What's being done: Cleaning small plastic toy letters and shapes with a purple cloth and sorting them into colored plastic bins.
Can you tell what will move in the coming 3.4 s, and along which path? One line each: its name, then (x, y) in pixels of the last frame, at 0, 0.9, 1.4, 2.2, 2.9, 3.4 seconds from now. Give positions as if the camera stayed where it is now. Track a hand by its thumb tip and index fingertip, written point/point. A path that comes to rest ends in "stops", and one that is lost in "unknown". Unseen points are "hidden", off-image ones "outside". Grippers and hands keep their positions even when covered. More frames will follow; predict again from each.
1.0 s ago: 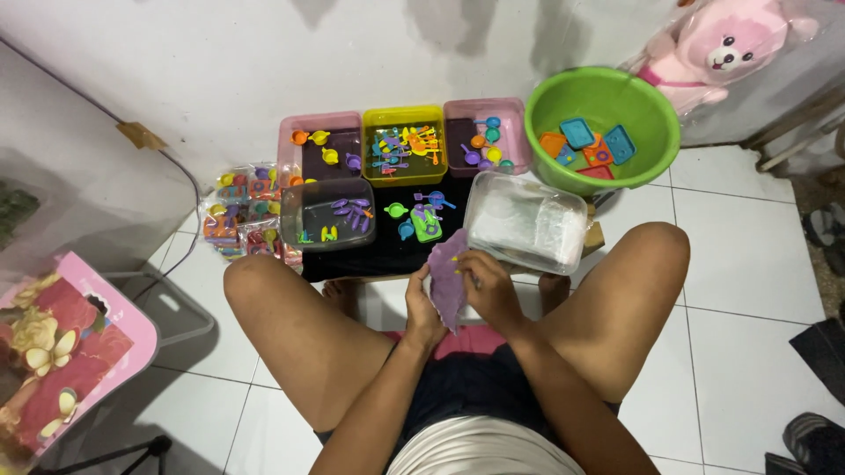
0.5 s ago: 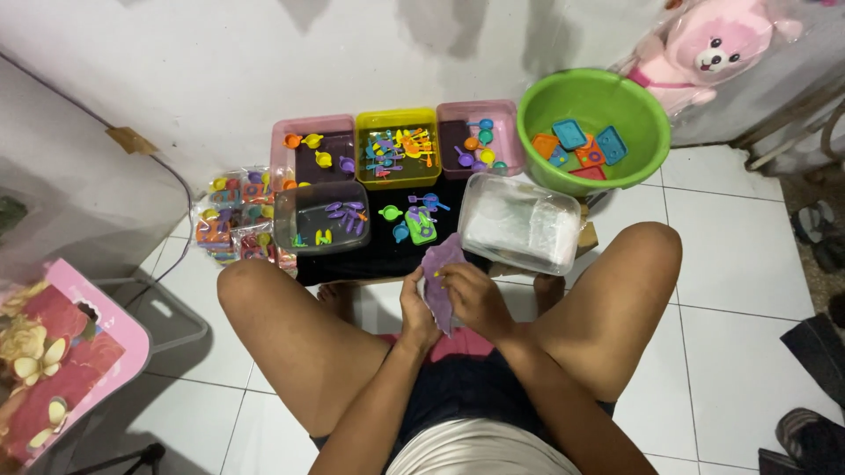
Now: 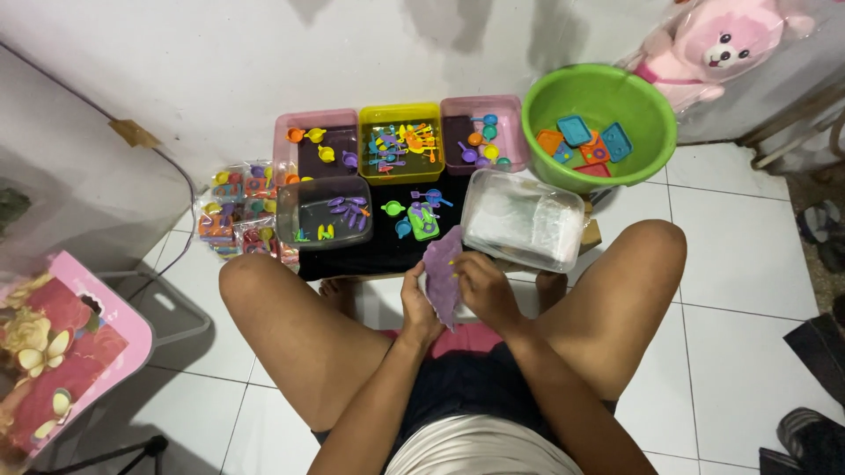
purple cloth: (442, 274) (446, 284) (444, 279) (443, 281) (431, 264) (306, 183)
small yellow plastic toy piece: (453, 261) (442, 267) (450, 264) (454, 260) (458, 237) (424, 201)
left hand: (414, 259)/(435, 259) (424, 261)/(441, 263) (421, 261)/(436, 260) (417, 263)/(435, 265) (397, 250)/(415, 247) (257, 186)/(282, 173)
right hand: (461, 273)/(455, 279) (455, 276)/(450, 280) (460, 277)/(454, 280) (459, 275)/(454, 276) (452, 245)/(460, 234) (424, 207)/(428, 198)

